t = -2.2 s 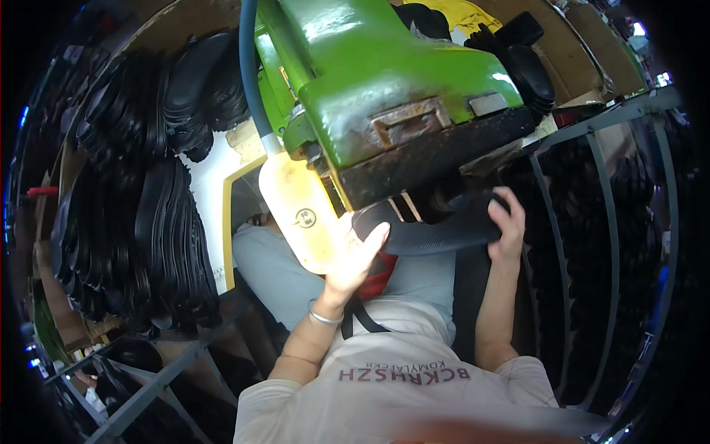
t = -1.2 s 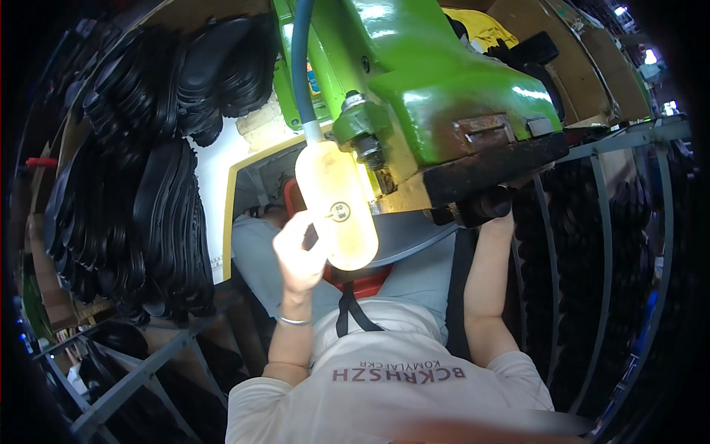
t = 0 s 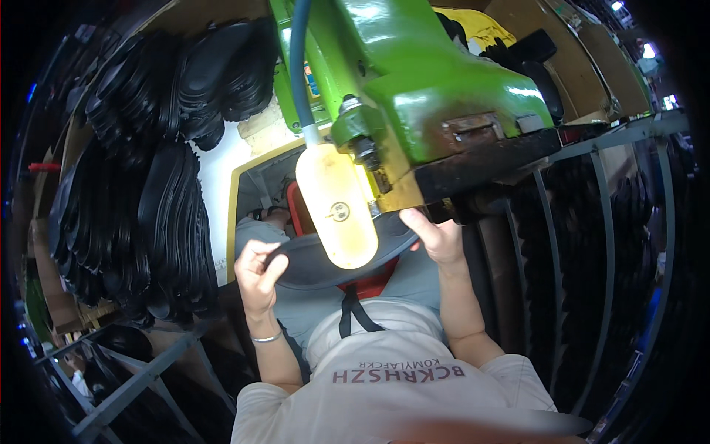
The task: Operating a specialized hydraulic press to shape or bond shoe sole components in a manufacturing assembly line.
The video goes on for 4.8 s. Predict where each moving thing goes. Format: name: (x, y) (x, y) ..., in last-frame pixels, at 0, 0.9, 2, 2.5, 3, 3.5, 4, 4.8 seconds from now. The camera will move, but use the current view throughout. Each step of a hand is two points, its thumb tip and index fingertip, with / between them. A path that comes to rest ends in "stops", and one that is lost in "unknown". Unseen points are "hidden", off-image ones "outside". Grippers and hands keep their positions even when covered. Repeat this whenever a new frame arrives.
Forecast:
black rubber shoe sole: (331, 262) (402, 236) (389, 245) (502, 35) (449, 29) (449, 29) (459, 35) (447, 21)
black rubber shoe sole: (207, 67) (207, 67) (207, 67) (207, 67) (207, 67) (207, 112) (257, 227) (396, 254)
left hand: (284, 257)/(276, 247) (353, 228)/(353, 220) (375, 274)/(370, 265) (363, 250)/(363, 241) (236, 111)/(230, 106) (214, 157)/(182, 147) (266, 253)/(227, 239) (385, 259)/(360, 198)
right hand: (404, 214)/(406, 194) (479, 149)/(477, 151) (387, 230)/(410, 217) (503, 50)/(529, 45) (466, 65)/(482, 60) (396, 180)/(390, 178) (461, 71)/(463, 69) (421, 288)/(416, 265)

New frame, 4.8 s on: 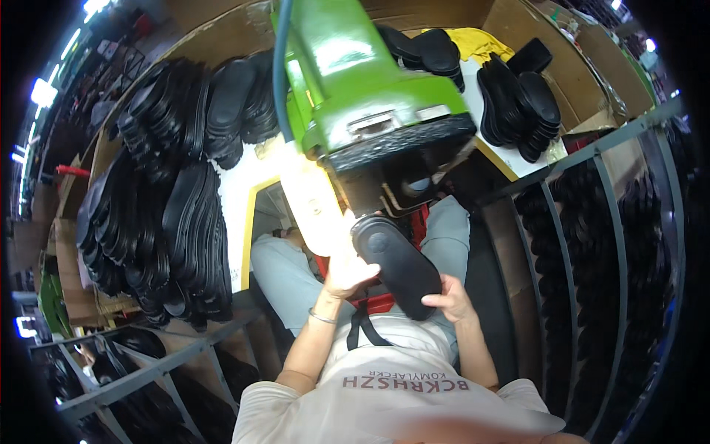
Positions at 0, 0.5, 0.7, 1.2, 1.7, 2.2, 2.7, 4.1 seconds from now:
black rubber shoe sole: (397, 266) (406, 267) (424, 259) (402, 247) (394, 248) (369, 270) (373, 272) (404, 265)
left hand: (383, 268)/(361, 213) (393, 233)/(387, 233) (386, 241)/(381, 236) (349, 256)/(344, 236) (342, 269)/(337, 258) (332, 292)/(326, 282) (352, 253)/(351, 241) (382, 228)/(384, 221)
right hand: (425, 301)/(421, 279) (409, 317)/(400, 289) (453, 292)/(453, 262) (464, 215)/(466, 194) (426, 222)/(429, 201) (397, 226)/(402, 201) (385, 229)/(391, 211) (414, 309)/(408, 293)

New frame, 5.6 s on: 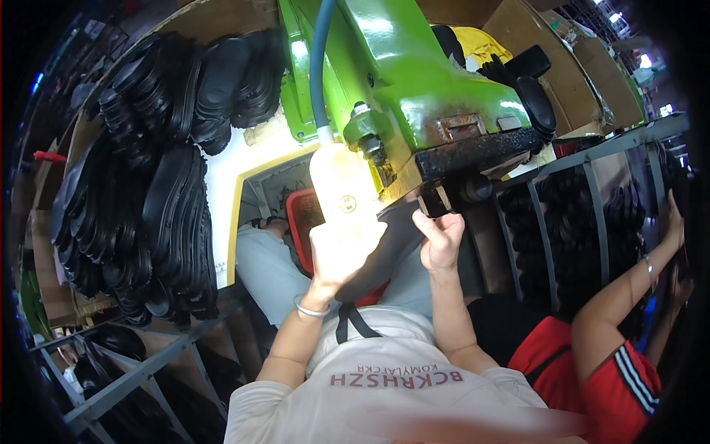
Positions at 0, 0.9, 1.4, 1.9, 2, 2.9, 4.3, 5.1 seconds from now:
black rubber shoe sole: (383, 253) (427, 246) (387, 239) (375, 263) (384, 264) (535, 156) (448, 37) (448, 37)
black rubber shoe sole: (220, 78) (220, 78) (220, 78) (220, 78) (220, 78) (220, 78) (327, 247) (410, 259)
left hand: (383, 228)/(372, 222) (364, 231)/(359, 227) (316, 243)/(306, 225) (352, 302)/(344, 297) (378, 303)/(370, 296) (356, 249)/(353, 236) (314, 278)/(288, 243) (397, 223)/(397, 222)
right hand: (420, 213)/(429, 204) (481, 244)/(482, 232) (446, 191)/(445, 182) (377, 227)/(390, 183) (375, 228)/(388, 183) (565, 189)/(573, 178) (394, 220)/(375, 217) (418, 306)/(402, 283)

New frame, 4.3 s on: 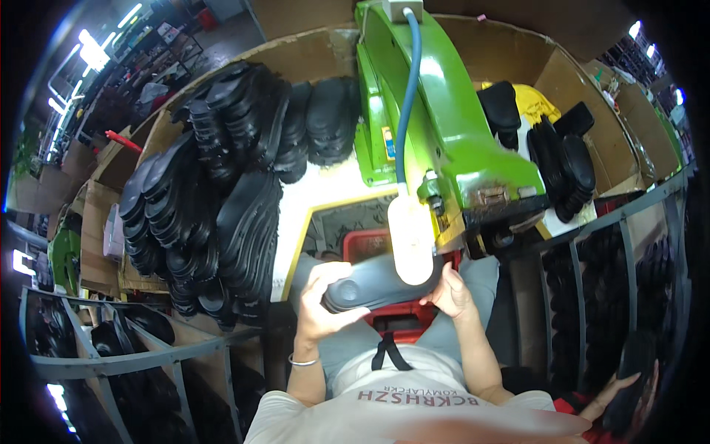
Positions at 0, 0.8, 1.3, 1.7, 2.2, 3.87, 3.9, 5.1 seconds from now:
black rubber shoe sole: (379, 283) (450, 303) (457, 278) (449, 269) (451, 276) (453, 275) (452, 275) (379, 297)
left hand: (365, 308)/(348, 273) (443, 270)/(444, 269) (423, 274)/(418, 265) (405, 282)/(400, 267) (415, 279)/(414, 269) (402, 277)/(395, 267) (401, 276)/(396, 264) (335, 288)/(328, 274)
right hand: (441, 268)/(425, 264) (451, 349)/(440, 327) (516, 265)/(518, 243) (503, 255)/(510, 231) (514, 245)/(523, 221) (512, 242)/(523, 226) (510, 242)/(520, 226) (443, 268)/(450, 245)

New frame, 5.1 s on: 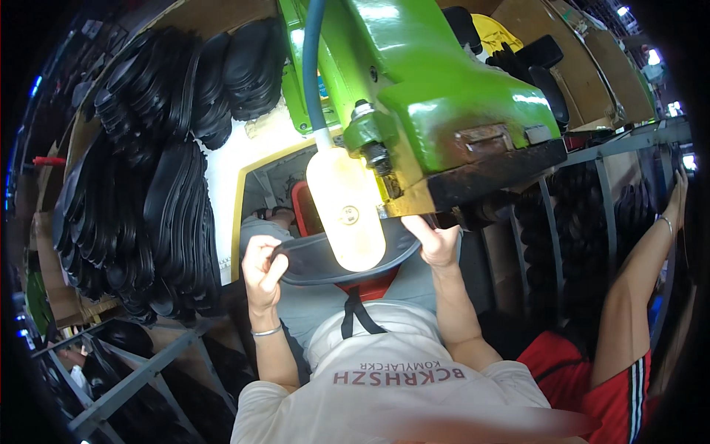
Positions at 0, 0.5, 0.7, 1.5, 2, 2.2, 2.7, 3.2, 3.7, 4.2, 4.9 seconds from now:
black rubber shoe sole: (335, 260) (397, 257) (393, 265) (438, 243) (382, 246) (375, 254) (397, 249) (506, 198) (520, 81) stops
black rubber shoe sole: (252, 55) (252, 55) (252, 55) (252, 55) (252, 55) (252, 55) (252, 55) (252, 55) (252, 55) (252, 55) (240, 180)
left hand: (285, 256)/(275, 242) (398, 224)/(389, 215) (374, 235)/(371, 227) (379, 231)/(366, 216) (310, 248)/(301, 237) (318, 271)/(306, 268) (392, 248)/(382, 233) (392, 247)/(393, 234) (303, 173)/(304, 164) (257, 78)/(237, 71) (249, 231)/(232, 234)
right hand: (405, 219)/(410, 191) (424, 218)/(426, 214) (402, 227)/(408, 226) (489, 243)/(487, 233) (432, 209)/(440, 184) (403, 222)/(420, 184) (407, 216)/(435, 201) (551, 177)/(558, 164) (556, 107)/(553, 102) (469, 179)/(467, 171) (423, 210)/(408, 211)

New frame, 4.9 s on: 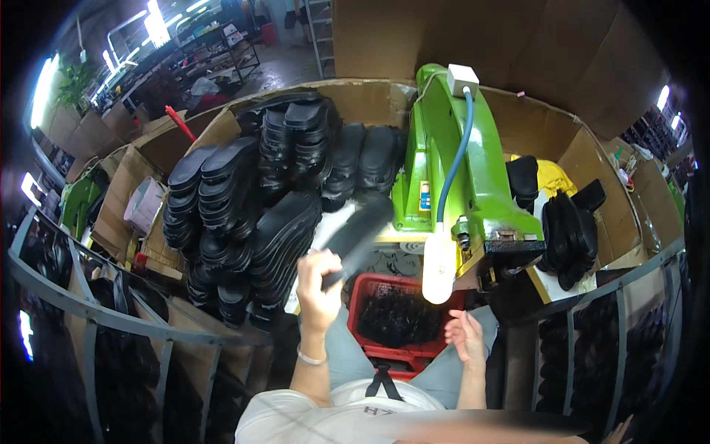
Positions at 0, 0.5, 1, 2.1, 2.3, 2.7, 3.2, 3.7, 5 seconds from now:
black rubber shoe sole: (355, 238) (439, 345) (461, 343) (450, 344) (452, 347) (459, 340) (449, 318) (462, 312) (394, 323)
left hand: (344, 274)/(335, 268) (441, 334)/(440, 305) (453, 315)/(454, 308) (447, 328)/(427, 304) (455, 320)/(449, 307) (435, 311)/(432, 307) (407, 309)/(401, 296) (429, 313)/(425, 303) (357, 312)/(355, 299)
right hand: (466, 314)/(453, 313) (451, 371)/(454, 355) (474, 379)/(481, 362) (456, 382)/(468, 360) (448, 386)/(456, 364) (484, 370)/(491, 356) (500, 291)/(508, 280) (522, 285)/(533, 271) (452, 304)/(469, 283)

